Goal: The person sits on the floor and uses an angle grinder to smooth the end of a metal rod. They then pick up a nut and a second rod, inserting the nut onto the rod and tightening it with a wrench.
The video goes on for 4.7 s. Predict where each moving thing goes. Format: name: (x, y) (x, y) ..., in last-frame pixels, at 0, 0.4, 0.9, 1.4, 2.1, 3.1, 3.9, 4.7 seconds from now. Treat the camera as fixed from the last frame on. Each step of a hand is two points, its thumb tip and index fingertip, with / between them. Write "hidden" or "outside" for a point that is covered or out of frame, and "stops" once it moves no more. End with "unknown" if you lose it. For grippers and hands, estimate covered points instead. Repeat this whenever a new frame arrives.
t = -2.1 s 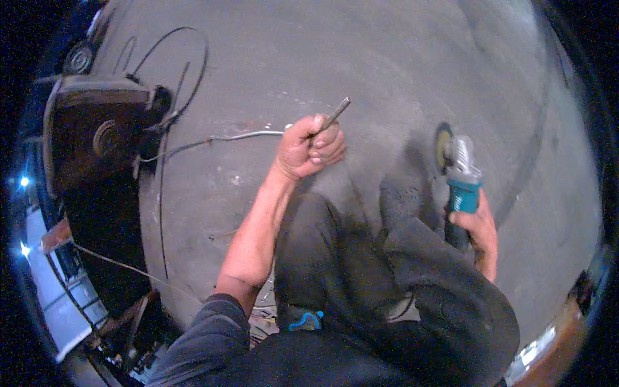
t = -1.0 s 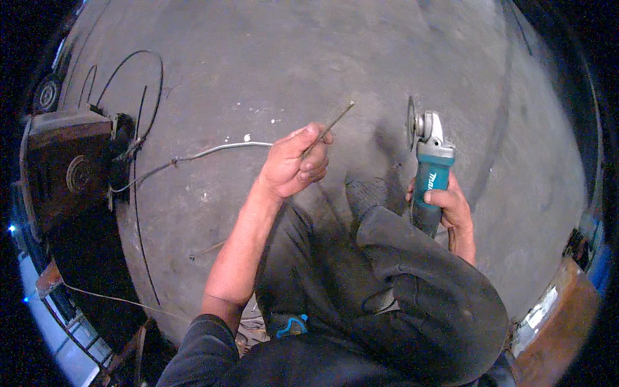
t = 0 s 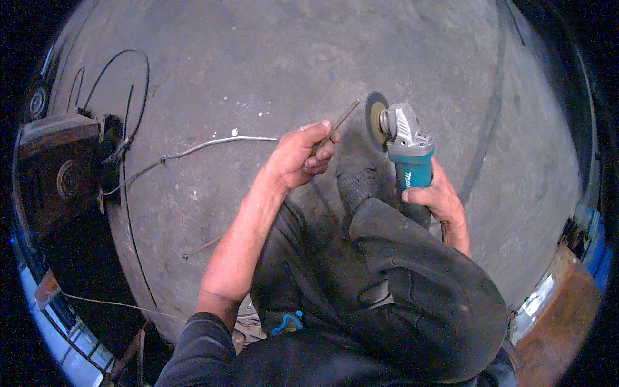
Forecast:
teal angle grinder: (411, 162) (411, 162) (422, 157) (439, 158) (441, 163) (432, 180) stops
short hooked metal rod: (334, 129) (338, 131) (331, 113) (327, 122) stops
left hand: (327, 121)/(335, 138) (328, 127)/(337, 144) (324, 117)/(320, 120) (415, 194)/(404, 181) (430, 219)/(418, 192) unknown
right hand: (408, 195)/(409, 152) (408, 195)/(408, 151) (424, 176)/(410, 158) (454, 164)/(429, 145) (426, 187)/(433, 178) (514, 220)/(523, 168) unknown

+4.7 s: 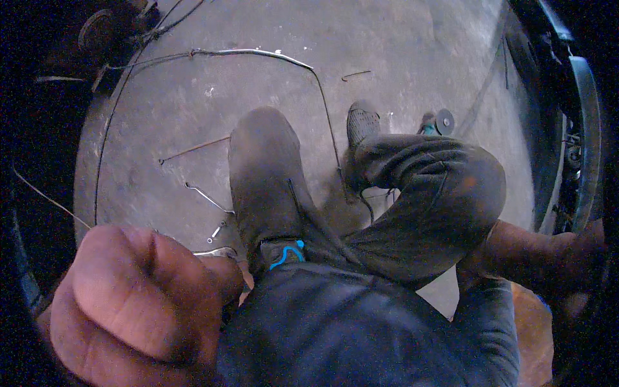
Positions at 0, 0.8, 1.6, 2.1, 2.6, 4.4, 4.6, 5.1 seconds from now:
short hooked metal rod: (356, 74) (356, 74) (356, 74) (356, 74) (356, 74) outside outside outside
long rusty rod with threaded end: hidden hidden hidden hidden hidden (216, 124) (207, 71) (276, 28)
left hand: outside outside (251, 8)/(253, 8) unknown

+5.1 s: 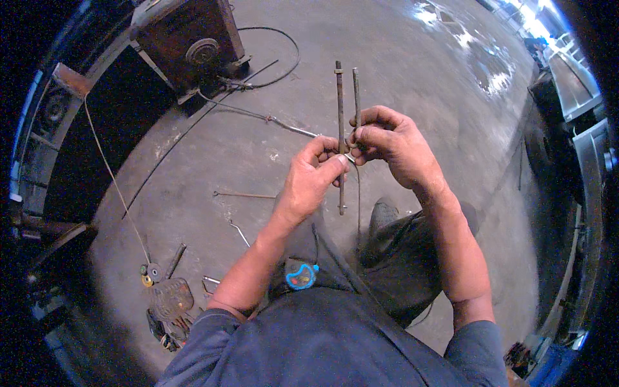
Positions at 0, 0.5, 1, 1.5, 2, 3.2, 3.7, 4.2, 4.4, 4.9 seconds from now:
short hooked metal rod: (357, 108) (354, 105) (352, 104) (354, 98) (360, 93) (358, 100) (352, 101) (356, 101) (357, 102) (351, 114)
long rusty rod with threaded end: (341, 138) (333, 126) (334, 128) (339, 131) (337, 132) (340, 133) (336, 136) (333, 136) (333, 137) (331, 141)
left hand: (343, 157)/(345, 149) (339, 138)/(339, 138) (337, 139)/(340, 142) (338, 145)/(341, 142) (338, 146)/(336, 130) (339, 149)/(336, 137) (336, 142)/(335, 139) (329, 136)/(337, 137) (327, 137)/(336, 137) (329, 147)/(336, 148)
right hand: (362, 131)/(356, 126) (357, 131)/(352, 126) (358, 126)/(352, 127) (358, 117)/(350, 115) (360, 111)/(352, 111) (355, 125)/(354, 125) (352, 129)/(356, 130) (351, 125)/(356, 130) (350, 126)/(354, 132) (340, 136)/(345, 135)

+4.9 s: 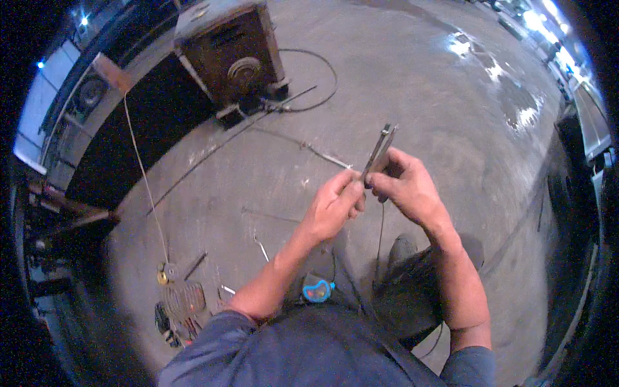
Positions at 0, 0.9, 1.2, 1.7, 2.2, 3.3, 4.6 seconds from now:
short hooked metal rod: (383, 155) (335, 195) (373, 160) (399, 142) (399, 139) hidden hidden
long rusty rod with threaded end: (362, 180) (316, 217) (358, 192) (380, 170) (379, 169) (389, 165) (402, 157)
clear ribbed plastic jar of hardware: (185, 299) (185, 299) (185, 299) (189, 283) (224, 258) (229, 255) (229, 280)
left hand: (360, 186)/(366, 186) (312, 228)/(317, 221) (184, 277)/(171, 277) (180, 289)/(178, 285) (240, 271)/(241, 269) (237, 267)/(240, 271) (244, 267)/(244, 265)
right hand: (371, 177)/(376, 175) (322, 199)/(323, 208) (371, 153)/(362, 164) (393, 135)/(383, 144) (391, 132)/(386, 143) (402, 132)/(396, 141) (414, 131)/(407, 137)

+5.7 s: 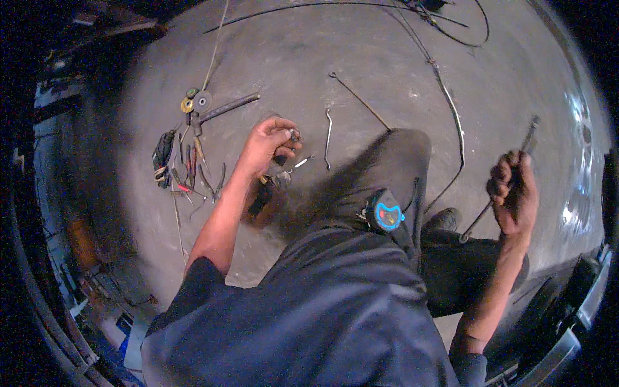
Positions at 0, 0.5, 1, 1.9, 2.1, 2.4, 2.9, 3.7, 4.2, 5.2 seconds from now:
short hooked metal rod: hidden (480, 155) (499, 162) (509, 163) (496, 159) (498, 158) (498, 160) (521, 169) (511, 171) (500, 187)
long rusty rod with threaded end: (505, 181) (474, 180) (491, 181) (499, 182) (495, 183) (494, 185) (495, 186) (508, 190) (491, 181) (491, 168)
small metal nut: (295, 134) (435, 154) (471, 167) (482, 165) (479, 165) (483, 166) (482, 168) (498, 173) hidden hidden
short dark bolt: (291, 137) (428, 154) (462, 157) (472, 155) (471, 157) (474, 159) (472, 160) (369, 115) hidden hidden
left hand: (290, 135)/(295, 127) (426, 156)/(433, 127) (461, 162)/(461, 152) (467, 162)/(473, 152) (466, 162)/(475, 152) (468, 164)/(476, 155) (468, 164)/(477, 155) (377, 125)/(373, 113) (485, 204)/(487, 185) (487, 186)/(488, 180)
right hand: (525, 157)/(510, 159) (462, 165)/(458, 162) (478, 170)/(473, 167) (496, 162)/(484, 164) (487, 169)/(479, 166) (486, 171)/(479, 168) (485, 175)/(480, 168) (501, 183)/(500, 169) (516, 163)/(514, 153) (533, 166)/(527, 155)

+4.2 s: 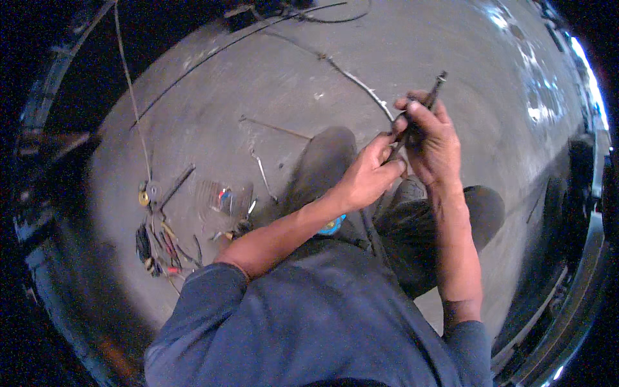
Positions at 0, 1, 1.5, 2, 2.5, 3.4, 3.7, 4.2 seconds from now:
short hooked metal rod: (418, 116) (417, 138) (379, 127) (383, 125) (387, 124) (393, 128) (391, 124) (400, 126)
long rusty rod with threaded end: (403, 138) (395, 126) (334, 94) (333, 89) (339, 92) (343, 91) (338, 91) (342, 87)
small metal nut: hidden hidden (435, 113) (430, 118) (434, 119) (438, 127) (435, 116) (441, 115)
left hand: (410, 163)/(407, 143) (398, 146)/(400, 139) (346, 120)/(355, 120) (344, 111)/(354, 116) (343, 105)/(355, 115) (356, 107)/(362, 113) (356, 107)/(358, 114) (369, 121)/(363, 123)
right hand: (416, 105)/(413, 96) (440, 96)/(431, 88) (441, 115)/(438, 105) (435, 122)/(434, 107) (439, 125)/(438, 109) (446, 124)/(436, 123) (440, 117)/(431, 111) (441, 123)/(440, 108)

